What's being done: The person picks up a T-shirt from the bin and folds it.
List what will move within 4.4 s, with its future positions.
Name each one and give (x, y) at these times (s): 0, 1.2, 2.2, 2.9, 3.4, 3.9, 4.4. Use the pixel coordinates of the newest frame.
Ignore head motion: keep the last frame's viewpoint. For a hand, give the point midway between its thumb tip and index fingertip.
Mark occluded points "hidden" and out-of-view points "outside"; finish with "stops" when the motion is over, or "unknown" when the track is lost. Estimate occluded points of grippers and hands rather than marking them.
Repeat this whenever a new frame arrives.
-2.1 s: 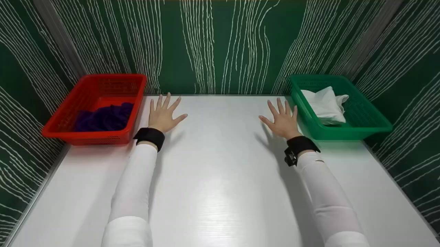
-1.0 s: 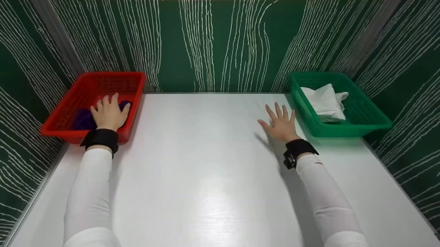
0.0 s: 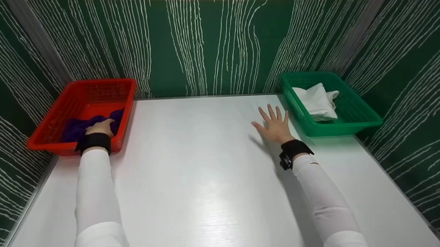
purple T-shirt: (93, 126) (104, 104) (199, 114) (215, 168) (220, 179) (217, 181) (221, 173)
left hand: (121, 127) (99, 98) (183, 97) (231, 170) (207, 162) (203, 157) (188, 165)

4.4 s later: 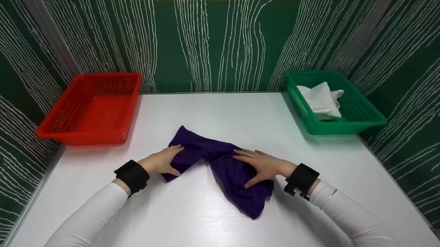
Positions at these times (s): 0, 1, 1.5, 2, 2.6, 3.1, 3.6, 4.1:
purple T-shirt: (223, 163) (219, 164) (220, 162) (218, 152) (215, 150) (214, 141) (214, 166) (213, 166)
left hand: (191, 158) (182, 160) (189, 144) (179, 140) (181, 139) (173, 126) (182, 171) (177, 188)
right hand: (248, 170) (276, 152) (278, 151) (279, 137) (265, 137) (273, 136) (270, 144) (269, 149)

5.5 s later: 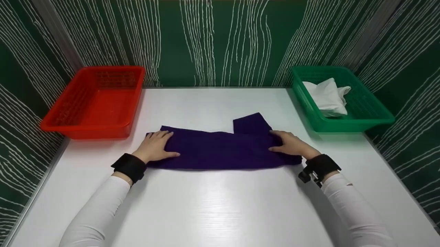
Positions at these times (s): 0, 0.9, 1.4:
purple T-shirt: (224, 148) (221, 170) (219, 157)
left hand: (185, 142) (172, 165) (162, 147)
right hand: (278, 139) (279, 151) (289, 136)

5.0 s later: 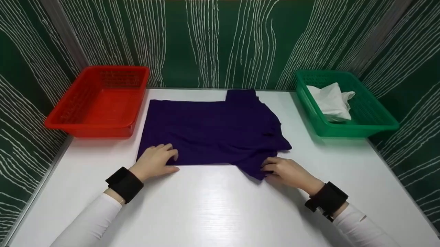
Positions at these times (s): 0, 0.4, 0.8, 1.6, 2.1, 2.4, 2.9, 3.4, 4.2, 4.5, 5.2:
purple T-shirt: (217, 133) (217, 131) (222, 149) (225, 147) (235, 143) (235, 143) (235, 142) (236, 143) (233, 145) (232, 146) (225, 147)
left hand: (186, 162) (181, 147) (183, 154) (197, 158) (209, 152) (211, 163) (210, 163) (188, 161) (197, 157) (195, 159) (186, 160)
right hand: (273, 173) (283, 156) (273, 162) (269, 169) unknown

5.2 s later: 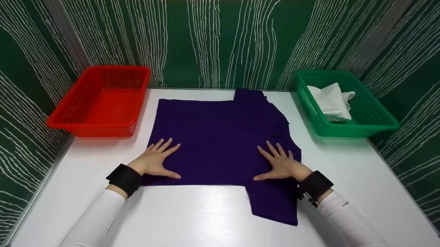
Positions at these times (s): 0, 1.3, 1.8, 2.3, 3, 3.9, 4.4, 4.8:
purple T-shirt: (225, 146) (226, 146) (226, 144) (224, 149) (222, 137) (221, 138) (224, 140) (231, 147)
left hand: (187, 159) (194, 167) (186, 165) (177, 174) (167, 133) (181, 150) (183, 152) (186, 161)
right hand: (266, 161) (264, 195) (271, 183) (271, 190) (272, 128) unknown

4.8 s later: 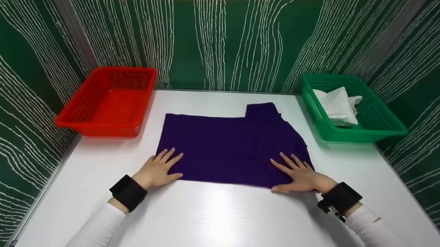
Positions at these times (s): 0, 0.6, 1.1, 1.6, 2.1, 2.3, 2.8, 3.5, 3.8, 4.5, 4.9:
purple T-shirt: (235, 150) (235, 152) (235, 157) (239, 172) (238, 170) (237, 169) (237, 169) (233, 159) (231, 168) stops
left hand: (190, 163) (201, 150) (201, 153) (199, 160) (201, 137) (200, 132) (197, 133) (185, 123) (178, 131) (171, 149) (184, 157)
right hand: (280, 172) (274, 150) (276, 155) (280, 162) (275, 131) (274, 126) (274, 122) (277, 119) (283, 142) (289, 193) (279, 168)

